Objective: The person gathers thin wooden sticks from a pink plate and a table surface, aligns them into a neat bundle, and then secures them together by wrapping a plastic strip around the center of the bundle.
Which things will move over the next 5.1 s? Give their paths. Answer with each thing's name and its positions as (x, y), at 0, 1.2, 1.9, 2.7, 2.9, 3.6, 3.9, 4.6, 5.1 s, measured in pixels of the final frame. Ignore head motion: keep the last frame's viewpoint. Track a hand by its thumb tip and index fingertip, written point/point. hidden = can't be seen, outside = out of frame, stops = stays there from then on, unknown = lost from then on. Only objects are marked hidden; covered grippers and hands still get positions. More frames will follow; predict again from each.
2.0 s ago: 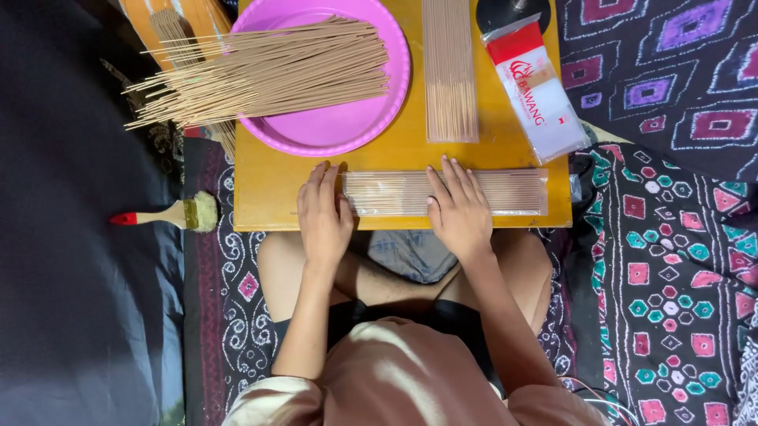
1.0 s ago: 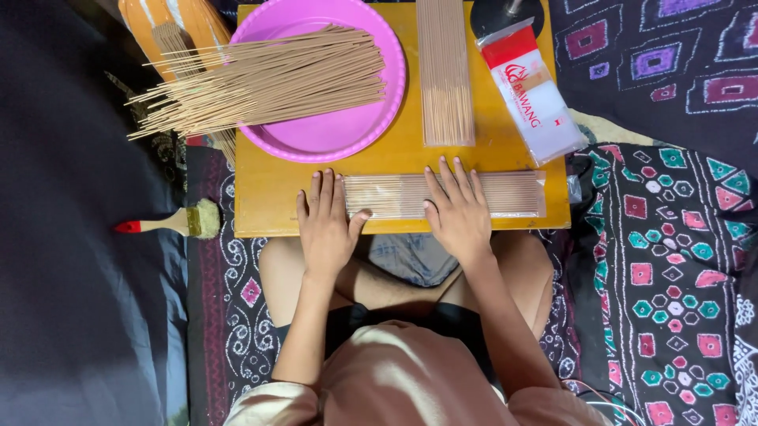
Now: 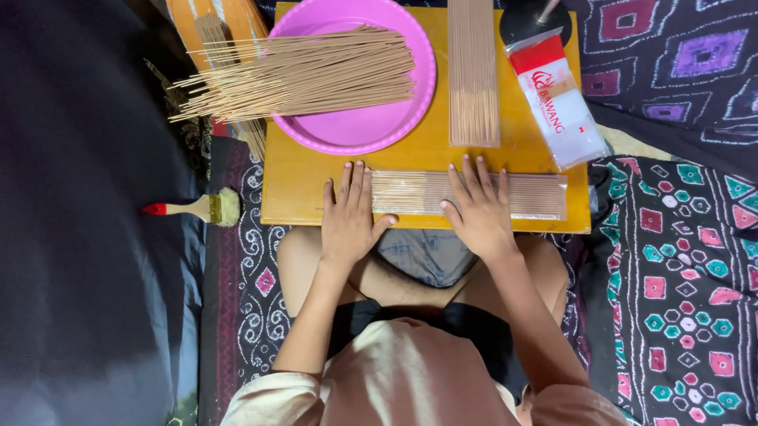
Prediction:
thin wooden stick: hidden hidden (310, 119) (307, 112) (311, 115) (375, 205) (357, 219) (411, 232) (413, 228)
left hand: (400, 221)/(368, 169) (278, 122)/(280, 122) (265, 122)/(265, 131) (265, 120)/(264, 127) (260, 120)/(260, 129) (374, 206)/(369, 211) (396, 221)/(389, 224) (407, 231)/(400, 234) (394, 229)/(392, 228)
right hand: (444, 202)/(450, 167) (353, 128)/(338, 113) (339, 120)/(335, 114) (332, 107)/(329, 104) (333, 111)/(330, 108) (412, 201)/(407, 200) (414, 225)/(403, 221) (416, 235)/(421, 227) (429, 230)/(433, 229)

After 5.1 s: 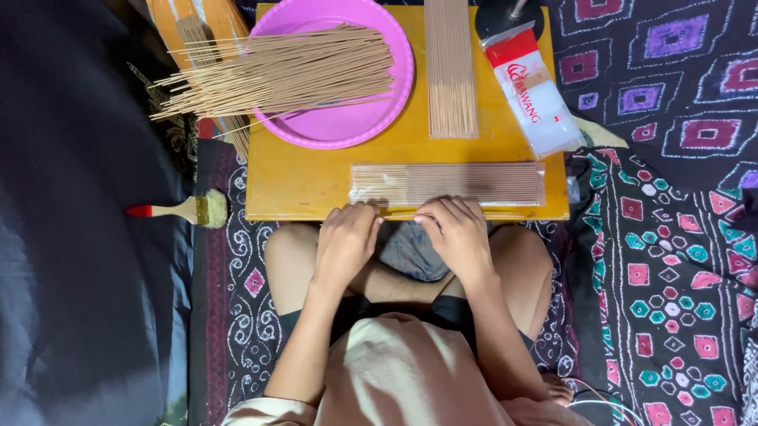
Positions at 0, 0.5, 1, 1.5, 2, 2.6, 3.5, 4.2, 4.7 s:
thin wooden stick: (399, 214) (402, 219) (397, 215) (393, 218) (362, 218) (330, 227) (394, 225) (415, 230) (416, 236)
left hand: (381, 217)/(378, 215) (394, 217)/(390, 220) (379, 216)/(373, 216) (397, 219)/(389, 221) (386, 217)/(379, 216) (409, 227)/(396, 226) (398, 222)/(388, 223) (388, 229)/(381, 228) (363, 231)/(359, 233)
right hand: (415, 216)/(419, 215) (406, 223)/(414, 216) (416, 216)/(423, 218) (414, 217)/(418, 217) (422, 221)/(418, 220) (420, 225)/(417, 211) (419, 225)/(423, 223) (423, 230)/(424, 224) (435, 236)/(436, 233)

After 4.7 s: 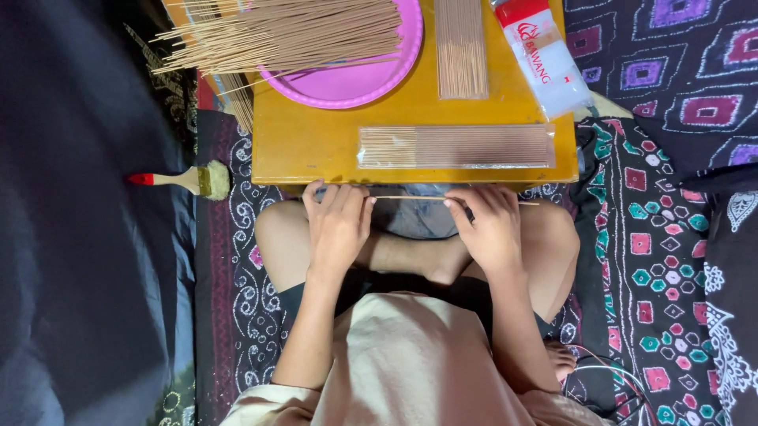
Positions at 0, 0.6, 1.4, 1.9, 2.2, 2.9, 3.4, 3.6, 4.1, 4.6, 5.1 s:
thin wooden stick: (426, 199) (368, 198) (327, 196) (316, 199) (324, 199) (251, 173) (293, 144) (308, 142) (301, 143) (320, 140) (343, 136)
left hand: (372, 193)/(368, 195) (380, 197)/(372, 191) (388, 187)/(380, 187) (401, 189)/(394, 189) (390, 185)/(384, 187) (321, 142)/(314, 149) (360, 136)/(357, 133) (340, 143)/(336, 130) (332, 137)/(332, 138) (330, 138)/(334, 140) (342, 137)/(346, 138)
right hand: (446, 199)/(447, 196) (414, 196)/(414, 189) (414, 188)/(410, 181) (410, 192)/(417, 191) (420, 189)/(424, 186) (457, 153)/(461, 129) (454, 160)/(455, 132) (456, 161)/(457, 133) (454, 160)/(453, 131) stops

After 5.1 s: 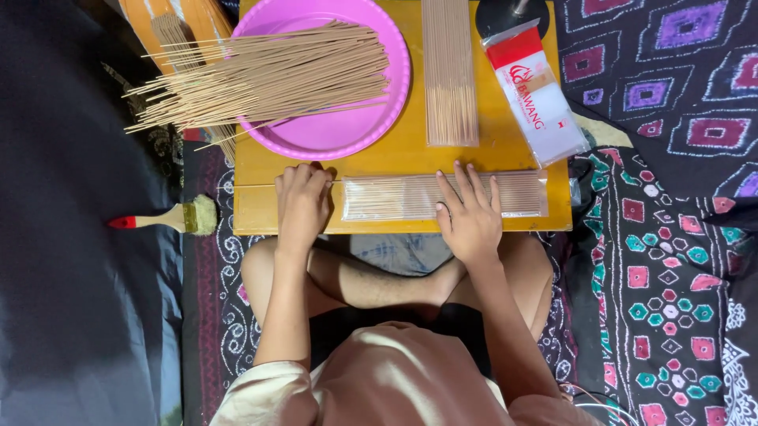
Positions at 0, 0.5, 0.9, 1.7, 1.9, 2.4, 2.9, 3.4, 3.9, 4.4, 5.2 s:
thin wooden stick: (329, 181) (358, 178) (401, 178) (423, 176) hidden hidden hidden hidden hidden hidden hidden
left hand: (329, 182)/(333, 184) (297, 186)/(298, 181) (329, 183)/(325, 172) (324, 198)/(303, 173) (339, 203)/(316, 176) (372, 214)/(346, 180) (365, 207)/(343, 175) (378, 220)/(341, 173) (376, 217)/(342, 171) (371, 213)/(348, 173) (378, 220)/(340, 173)
right hand: (439, 201)/(437, 172) (437, 200)/(436, 172) (437, 200)/(437, 171) (436, 201)/(436, 171) (435, 201)/(435, 171) (437, 200)/(436, 172) (435, 201)/(437, 169) (419, 207)/(427, 171) (416, 207)/(423, 169) (409, 201)/(410, 167) (456, 198)/(468, 166)

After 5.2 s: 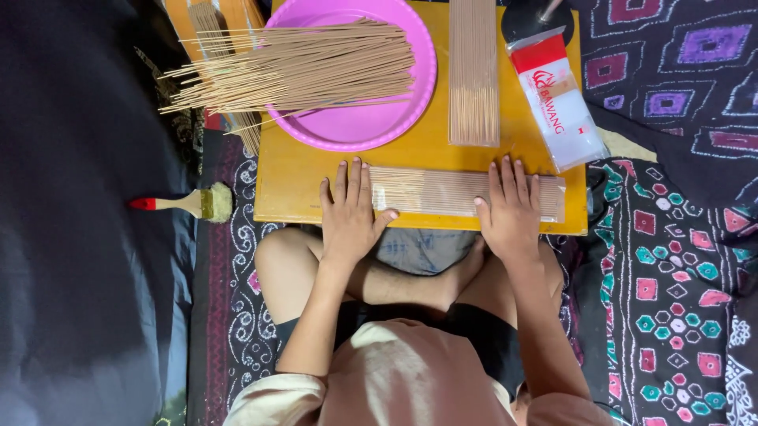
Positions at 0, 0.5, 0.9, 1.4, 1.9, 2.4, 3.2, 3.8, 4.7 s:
thin wooden stick: (322, 106) (322, 106) (322, 106) (322, 106) (300, 117) (305, 160) (387, 202) (398, 206) (395, 212)
left hand: (401, 212)/(366, 164) (435, 207)/(428, 170) (432, 204)/(425, 170) (383, 184)/(381, 168) (255, 132)/(247, 120) (229, 188)/(244, 183) (389, 203)/(380, 204) (391, 209)/(386, 209) (400, 211)/(396, 210)
right hand: (477, 196)/(491, 165) (467, 202)/(487, 164) (463, 210)/(481, 168) (484, 191)/(484, 169) (355, 154)/(342, 150) (354, 161)/(336, 138) (447, 203)/(447, 202) (449, 207)/(449, 206) (440, 214)/(434, 210)

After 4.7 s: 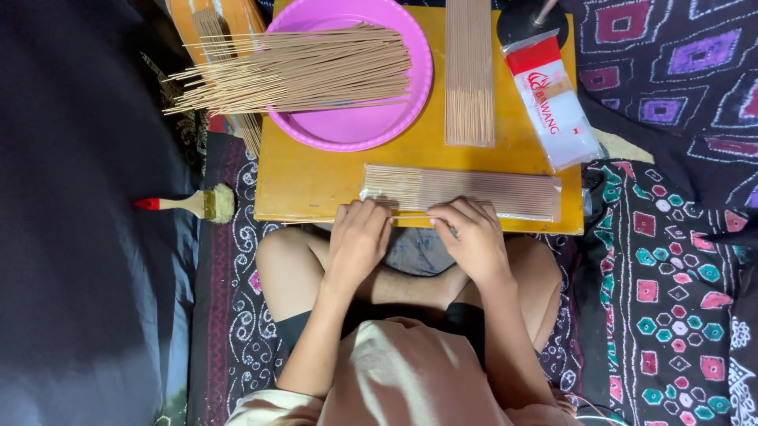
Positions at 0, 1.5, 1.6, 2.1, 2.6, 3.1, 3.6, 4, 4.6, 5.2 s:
thin wooden stick: (388, 218) (349, 216) (336, 212) (239, 220) (268, 206) (303, 198) (322, 201) (325, 196) (327, 201) (334, 204)
left hand: (393, 217)/(389, 217) (395, 221)/(392, 219) (386, 217)/(380, 220) (306, 206)/(306, 205) (329, 210)/(330, 211) (316, 205)/(313, 189) (323, 204)/(320, 205) (323, 198)/(321, 200) (328, 201)/(324, 202) (337, 202)/(333, 205)
right hand: (433, 219)/(426, 216) (423, 226)/(420, 212) (432, 220)/(429, 203) (444, 201)/(446, 173) (444, 203)/(445, 173) (444, 201)/(445, 172) (431, 209)/(447, 172) stops

